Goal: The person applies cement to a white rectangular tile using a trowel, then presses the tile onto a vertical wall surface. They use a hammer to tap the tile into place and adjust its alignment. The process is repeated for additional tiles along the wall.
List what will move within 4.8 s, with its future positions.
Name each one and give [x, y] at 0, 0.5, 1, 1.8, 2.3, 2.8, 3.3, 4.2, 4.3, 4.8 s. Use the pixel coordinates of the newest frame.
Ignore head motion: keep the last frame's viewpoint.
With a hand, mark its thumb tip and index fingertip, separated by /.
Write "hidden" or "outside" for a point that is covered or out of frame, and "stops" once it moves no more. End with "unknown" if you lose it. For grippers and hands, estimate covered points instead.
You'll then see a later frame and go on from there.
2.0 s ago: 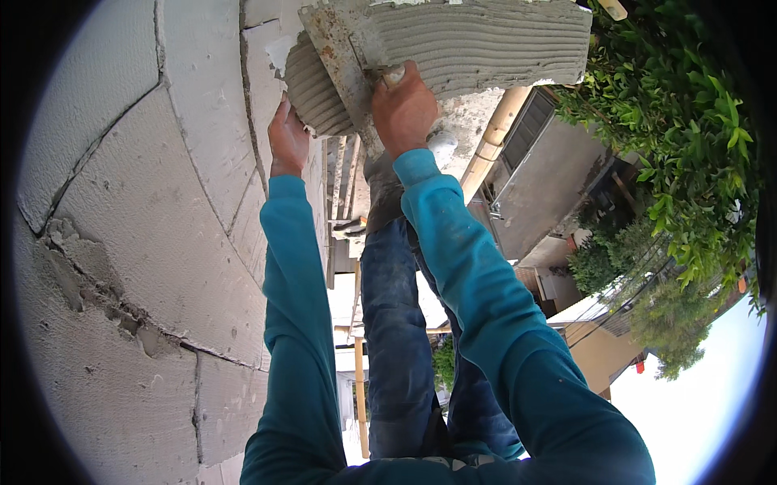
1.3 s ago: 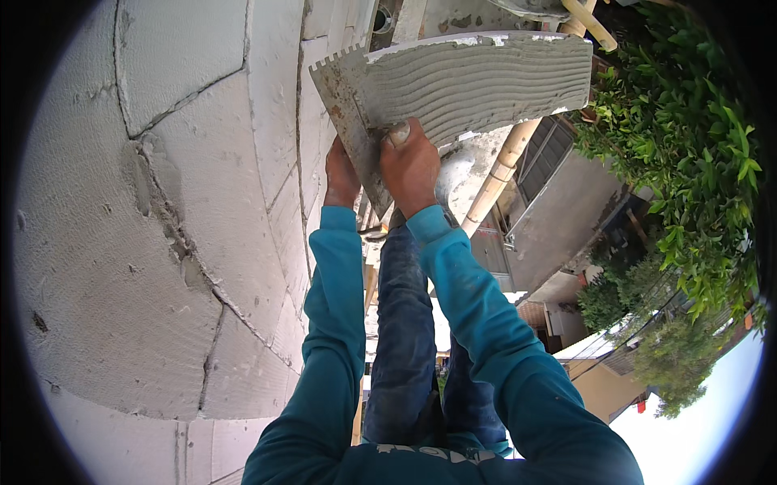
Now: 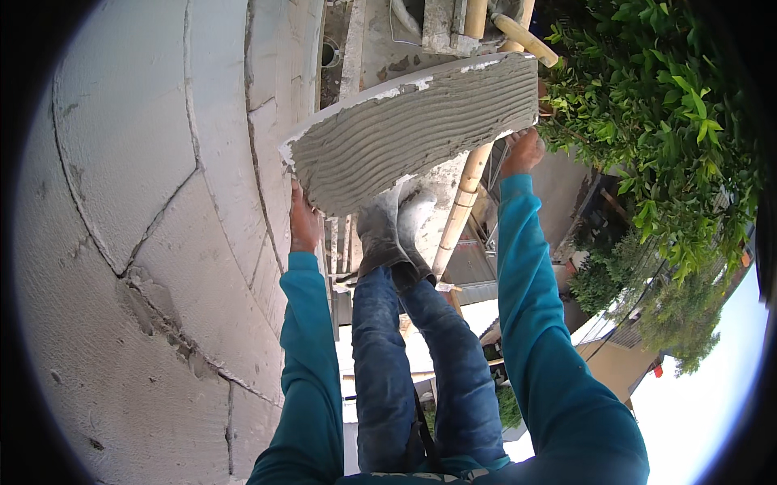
white rectangular block tile: [410, 127] [401, 120] [409, 116] [459, 297] [504, 417] outside hidden hidden hidden hidden
left hand: [292, 183]/[304, 171] [270, 162]/[282, 155] [271, 162]/[280, 153] [314, 362]/[289, 323] outside/[308, 472] outside/[279, 478] outside unknown
right hand: [534, 122]/[528, 125] [531, 132]/[498, 119] [531, 117]/[511, 108] [574, 307]/[558, 288] [574, 364]/[609, 353] [731, 342]/[711, 283] unknown

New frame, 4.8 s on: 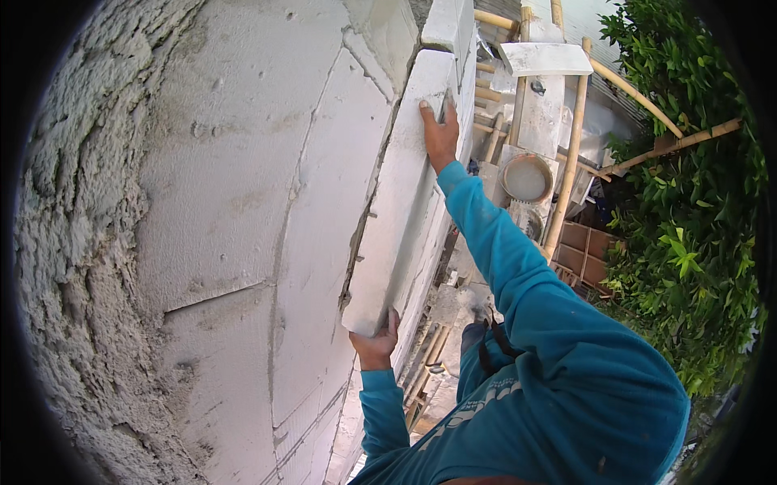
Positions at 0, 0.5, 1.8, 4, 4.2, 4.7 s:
white rectangular block tile: [401, 194] [405, 188] [391, 201] hidden hidden [403, 167]
red and grey claw hammer: hidden hidden hidden [528, 277] [529, 288] [545, 299]
left hand: [354, 313]/[364, 298] [356, 306]/[368, 291] [386, 309]/[369, 306] [371, 263]/[344, 255] [372, 277]/[326, 272] [393, 274]/[379, 252]
right hand: [423, 105]/[445, 94] [429, 91]/[446, 85] [492, 174]/[488, 172] [521, 279]/[531, 275] [522, 308]/[533, 303] [532, 339]/[552, 322]

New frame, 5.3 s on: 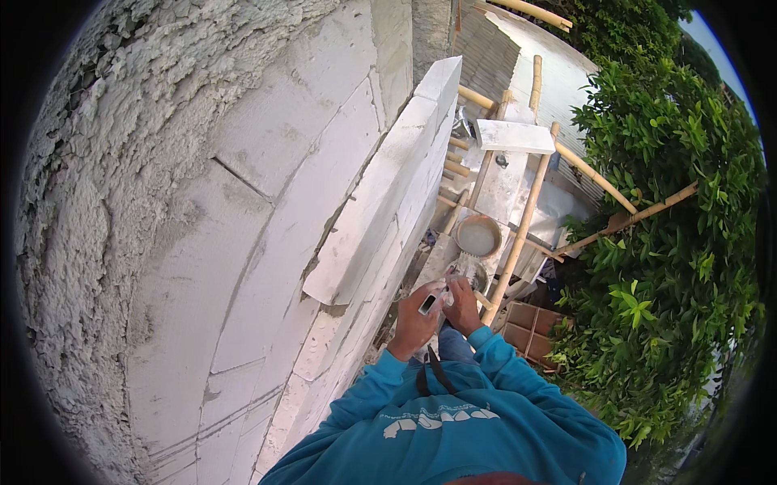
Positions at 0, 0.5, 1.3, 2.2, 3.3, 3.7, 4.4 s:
red and grey claw hammer: [439, 295] [454, 272] [434, 178] [437, 178] [412, 209] [415, 212] [430, 217]
left hand: [443, 299]/[442, 284] [405, 312]/[414, 277] [373, 222]/[370, 196] [374, 222]/[370, 195] [371, 220]/[368, 193] [373, 218]/[370, 193] [371, 228]/[365, 199]
right hand: [441, 301]/[447, 282] [450, 264]/[444, 265] [422, 182]/[422, 185] [428, 179]/[427, 182] [410, 208]/[412, 212] [403, 217]/[403, 219] [421, 222]/[421, 225]

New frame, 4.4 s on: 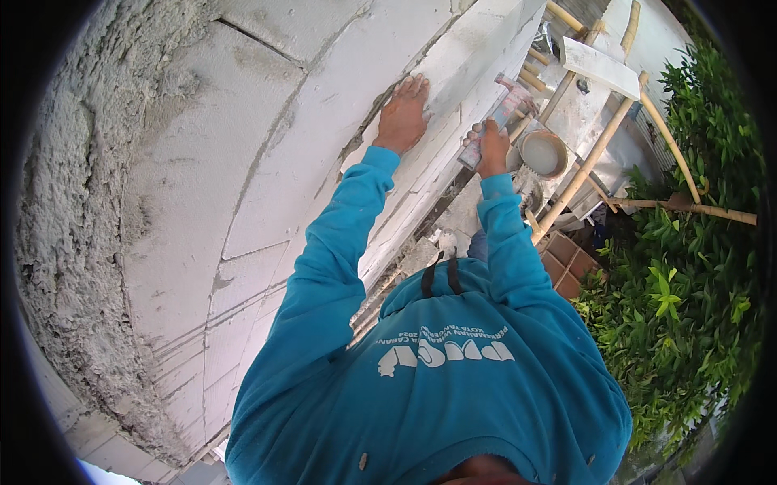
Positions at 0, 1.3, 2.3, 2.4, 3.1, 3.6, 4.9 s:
red and grey claw hammer: [498, 116] [487, 128] [479, 64] [477, 66] [496, 108] [572, 85] outside
left hand: [429, 113]/[426, 82] [414, 139]/[411, 110] [411, 104]/[423, 104] [409, 103]/[423, 107] outside [498, 2]/outside [502, 8]/outside
right hand: [487, 119]/[487, 122] [476, 157]/[482, 154] [488, 100]/[499, 91] [487, 103]/[496, 93] [492, 135]/[493, 133] [563, 106]/[571, 104] [567, 20]/[568, 12]

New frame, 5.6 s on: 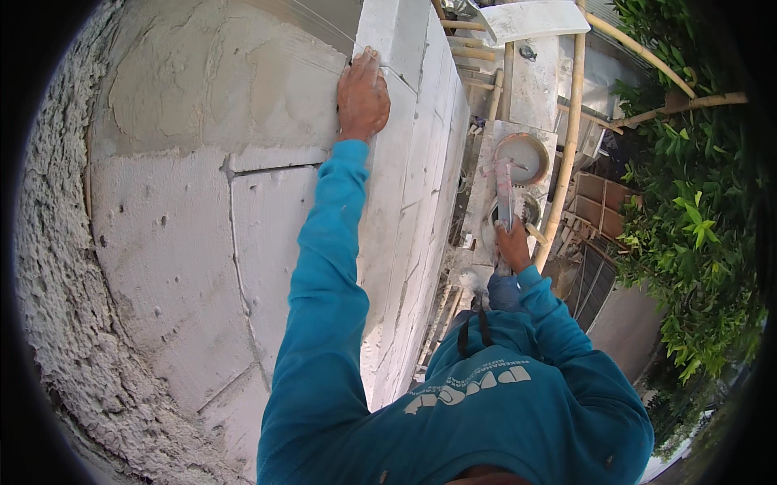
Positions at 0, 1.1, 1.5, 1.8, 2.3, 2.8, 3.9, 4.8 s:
red and grey claw hammer: [505, 204] [498, 205] [423, 191] [424, 205] [426, 221] [553, 266] [546, 286] [401, 241]
left hand: [379, 75]/[377, 54] [385, 247]/[358, 227] [378, 255]/[356, 237] [376, 252]/[356, 236] [375, 248]/[355, 231] [371, 248]/[353, 229] [367, 296]/[350, 281] [367, 303]/[355, 288]
right hand: [497, 224]/[502, 221] [491, 214]/[493, 218] [409, 204]/[412, 203] [414, 215]/[416, 216] [414, 232]/[417, 232] [540, 290]/[547, 287] [534, 300]/[540, 297] [416, 264]/[423, 254]

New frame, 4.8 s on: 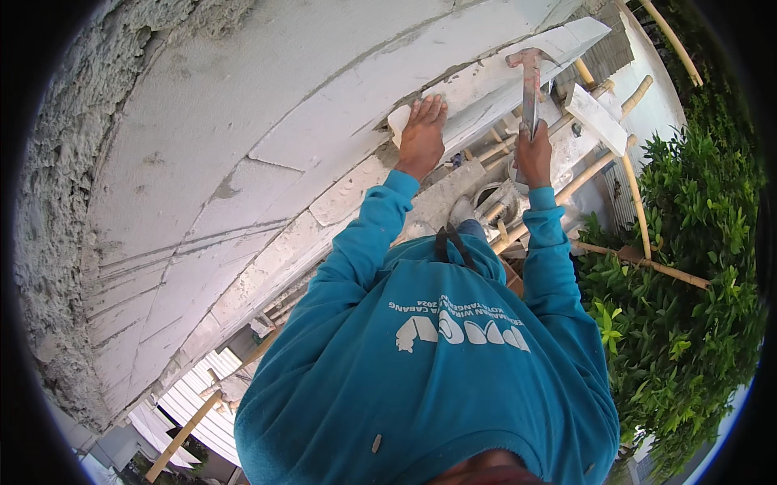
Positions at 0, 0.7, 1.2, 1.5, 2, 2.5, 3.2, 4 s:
red and grey claw hammer: [531, 103] [503, 143] [501, 311] [492, 303] [476, 288] [448, 307] [448, 309] [435, 316]
left hand: [436, 126]/[445, 104] [440, 132]/[449, 105] [436, 125]/[446, 106] [432, 125]/[445, 108] [426, 122]/[440, 106] [419, 122]/[438, 103] [416, 121]/[433, 101] [420, 114]/[431, 105]
right hand: [521, 126]/[528, 125] [500, 150]/[498, 155] [489, 317]/[492, 325] [447, 358]/[448, 366] [462, 297]/[465, 305] [433, 313]/[434, 319] [434, 312]/[432, 317] [420, 319]/[418, 325]

